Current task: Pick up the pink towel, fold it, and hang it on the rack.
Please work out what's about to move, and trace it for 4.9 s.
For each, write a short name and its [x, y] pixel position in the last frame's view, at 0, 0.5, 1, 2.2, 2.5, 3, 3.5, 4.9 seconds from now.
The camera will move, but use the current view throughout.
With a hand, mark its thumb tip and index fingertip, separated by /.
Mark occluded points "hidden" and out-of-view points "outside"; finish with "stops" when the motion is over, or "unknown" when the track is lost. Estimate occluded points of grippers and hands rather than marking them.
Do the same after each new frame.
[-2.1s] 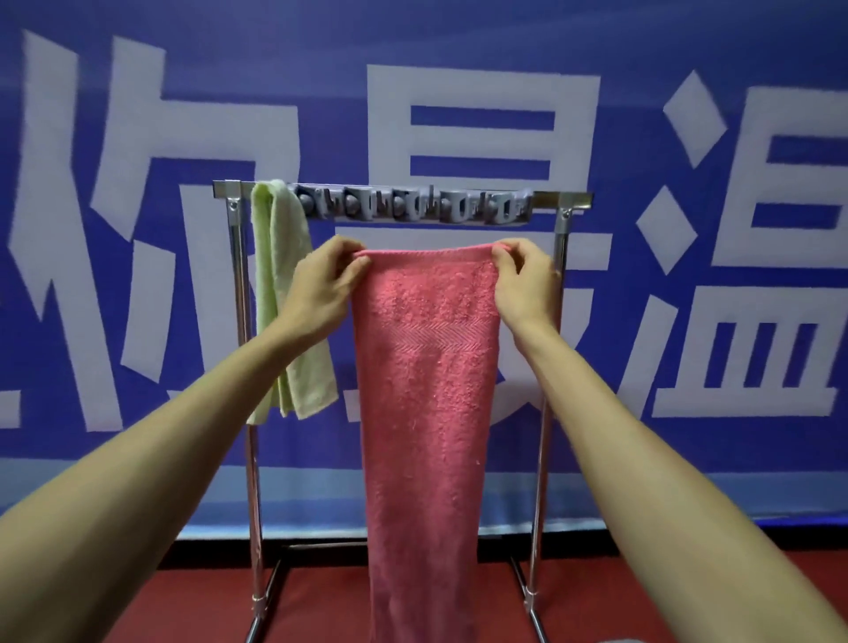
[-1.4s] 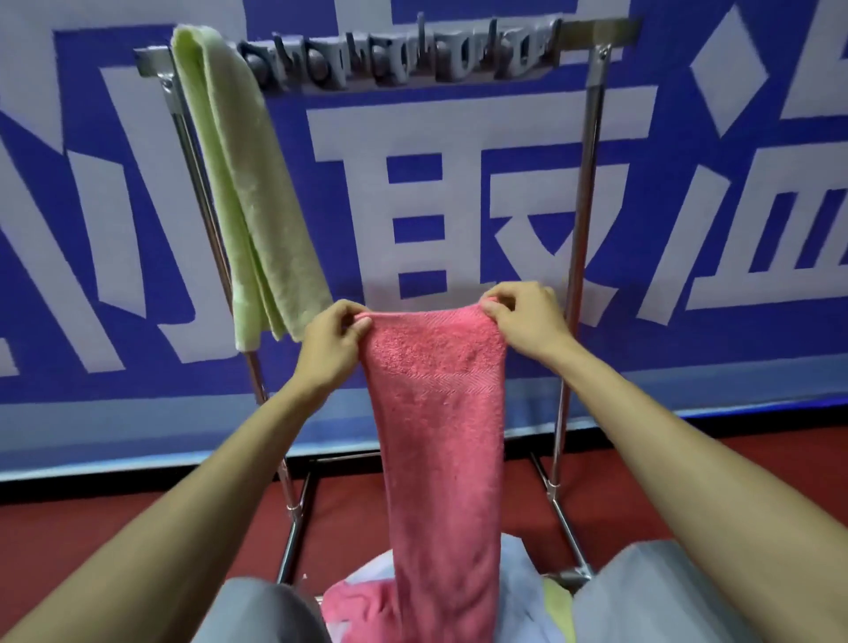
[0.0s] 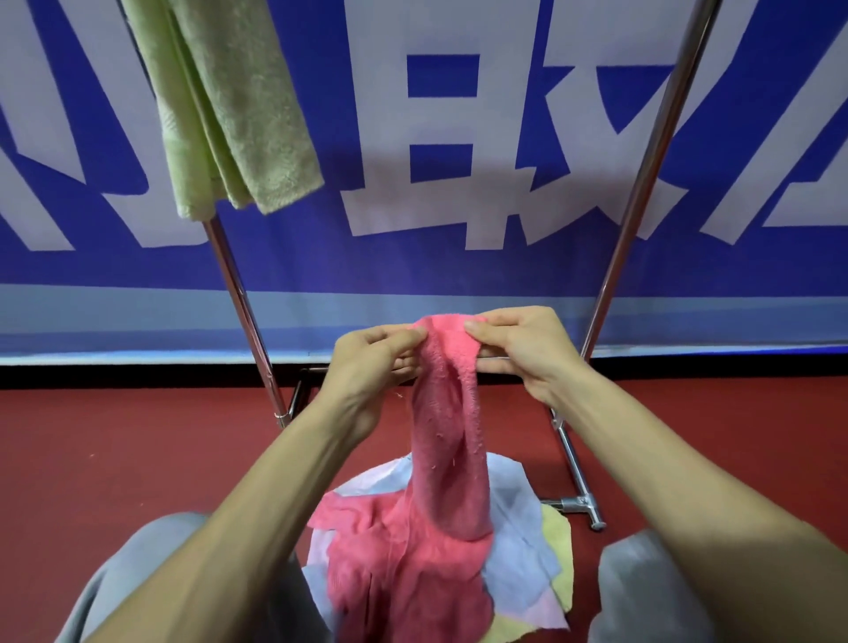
pink terry towel: [450, 477] [445, 481] [454, 483] [447, 457] [447, 444] [488, 305] [474, 227] [525, 278]
left hand: [426, 336]/[429, 340] [445, 350]/[436, 328] [401, 386]/[425, 339] [442, 314]/[445, 303] [438, 233]/[443, 220] outside outside outside/[397, 25]
right hand: [464, 329]/[460, 328] [449, 336]/[432, 342] [446, 351]/[450, 352] [461, 341]/[444, 334] [477, 266]/[470, 261] outside outside outside

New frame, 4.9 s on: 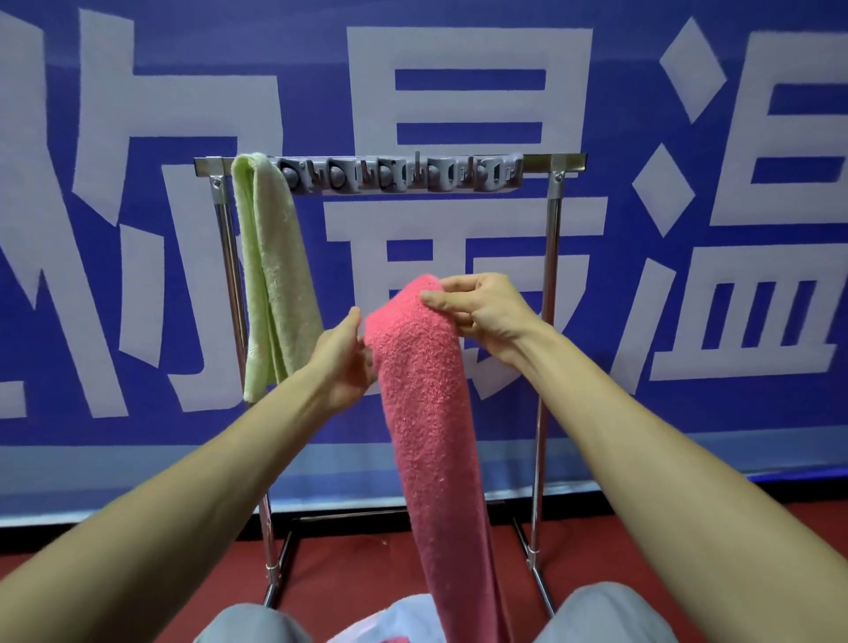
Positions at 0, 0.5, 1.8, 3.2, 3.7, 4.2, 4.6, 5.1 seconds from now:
pink terry towel: [437, 437] [444, 455] [445, 433] [452, 442] [451, 426] [468, 440] [434, 414] [380, 368]
left hand: [355, 305]/[378, 322] [424, 336]/[427, 362] [385, 336]/[393, 352] [452, 304]/[449, 304] [436, 330]/[438, 346] [468, 317]/[474, 329] [451, 296]/[454, 315] [399, 283]/[402, 301]
right hand: [420, 300]/[420, 295] [444, 303]/[452, 303] [436, 313]/[433, 313] [481, 312]/[471, 313] [463, 309]/[473, 300] [492, 308]/[501, 309] [461, 302]/[446, 321] [423, 256]/[408, 267]

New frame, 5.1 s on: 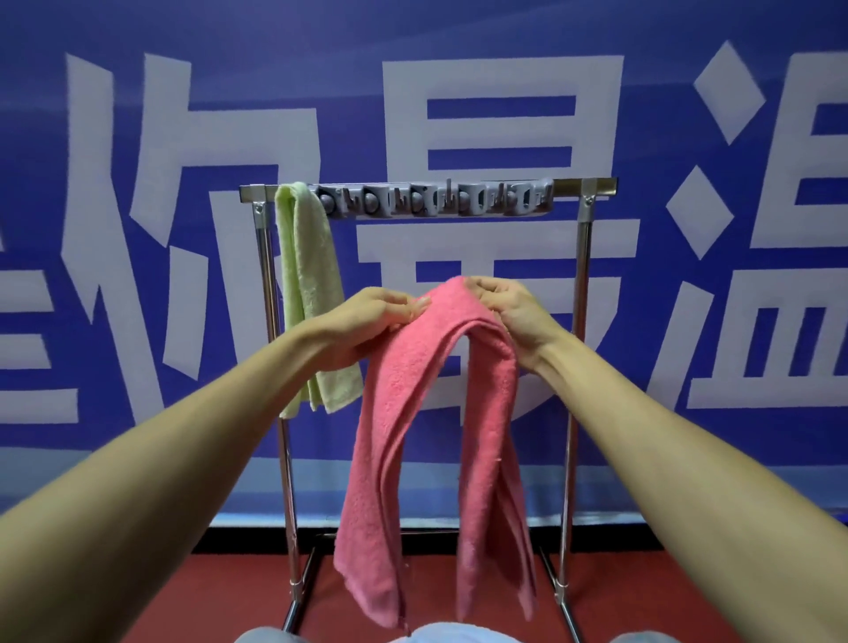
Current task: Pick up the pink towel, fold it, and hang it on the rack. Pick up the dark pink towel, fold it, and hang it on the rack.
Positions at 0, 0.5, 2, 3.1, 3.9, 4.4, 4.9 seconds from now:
pink terry towel: [411, 391] [433, 377] [357, 315] [352, 362] stops
dark pink towel: outside outside outside outside outside outside [407, 635]
left hand: [433, 311]/[435, 328] [412, 288]/[417, 305] [347, 231]/[346, 235] [444, 493]/[447, 500] outside [409, 619]/[417, 614] [408, 531]/[422, 523]
right hand: [457, 286]/[441, 295] [427, 228]/[423, 230] [354, 221]/[361, 227] [464, 474]/[463, 468] outside outside [439, 512]/[433, 507]

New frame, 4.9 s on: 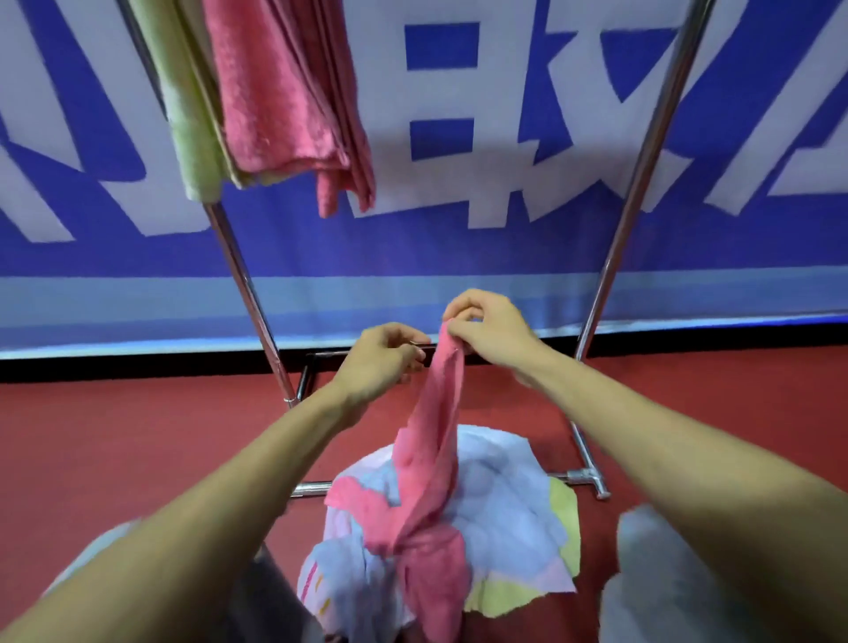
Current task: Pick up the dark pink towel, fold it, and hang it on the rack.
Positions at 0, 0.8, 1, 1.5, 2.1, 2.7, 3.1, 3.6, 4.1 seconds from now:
dark pink towel: [424, 491] [493, 481] [512, 474] [496, 462] [464, 478] [451, 475] [482, 462] [489, 484] [467, 439]
left hand: [411, 354]/[431, 344] [489, 364]/[486, 380] [486, 415]/[475, 419] [459, 364]/[439, 386] [413, 325]/[426, 329] [400, 321]/[407, 323] [414, 314]/[417, 336] [443, 409]/[442, 367] [404, 325]/[403, 337]
right hand: [453, 330]/[446, 325] [517, 278]/[516, 264] [553, 266]/[552, 249] [554, 289]/[554, 273] [486, 337]/[468, 340] [459, 371]/[458, 365] [497, 319]/[488, 317] [492, 335]/[481, 339] [525, 294]/[515, 289]

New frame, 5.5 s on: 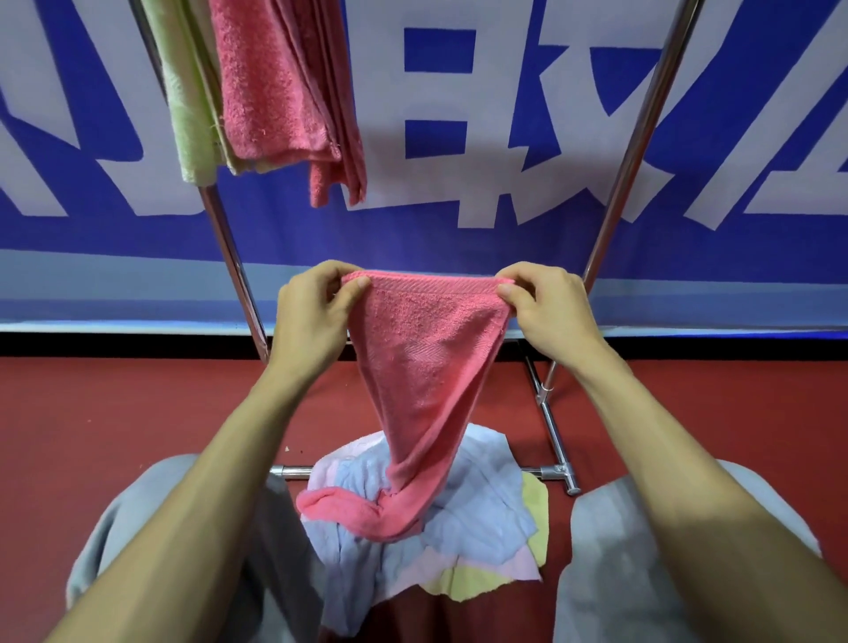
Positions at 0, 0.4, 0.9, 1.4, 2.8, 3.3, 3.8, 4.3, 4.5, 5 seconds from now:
dark pink towel: [424, 404] [423, 322] [447, 141] [500, 189] [450, 444] [453, 458] [447, 457] [452, 462] [455, 459] [454, 449]
left hand: [366, 277]/[367, 281] [349, 108]/[352, 115] outside outside [400, 311]/[408, 317] [435, 323]/[442, 321] [425, 325]/[439, 322] [415, 330]/[443, 322] [422, 335]/[393, 261] [453, 305]/[450, 321]
right hand: [501, 283]/[492, 283] [548, 126]/[537, 119] outside outside [507, 299]/[508, 296] [440, 317]/[447, 307] [439, 325]/[438, 310] [458, 320]/[452, 309] [468, 311]/[456, 302] [485, 292]/[472, 278]

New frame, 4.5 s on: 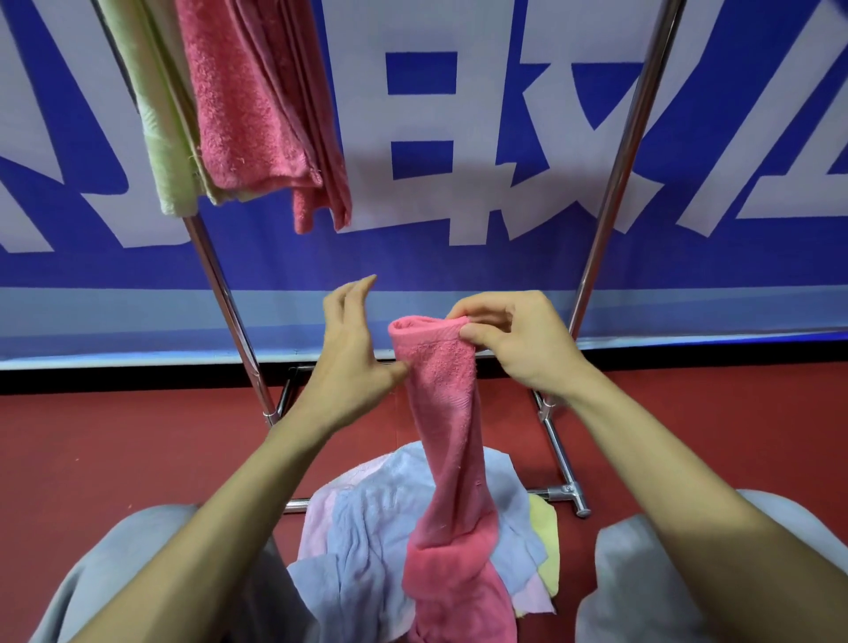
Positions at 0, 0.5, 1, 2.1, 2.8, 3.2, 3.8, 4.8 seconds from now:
dark pink towel: [453, 493] [452, 484] [447, 465] [452, 256] [442, 399] [456, 429] [469, 423] [412, 419]
left hand: [413, 360]/[381, 284] [443, 329]/[442, 346] [437, 202]/[449, 211] outside [338, 176]/[357, 180] [371, 301]/[390, 293] [452, 343]/[456, 355] [368, 310]/[367, 314]
right hand: [460, 333]/[448, 325] [477, 313]/[463, 299] [489, 199]/[476, 189] outside [458, 291]/[444, 288] [455, 308]/[447, 305] [495, 283]/[492, 280] [427, 336]/[424, 369]

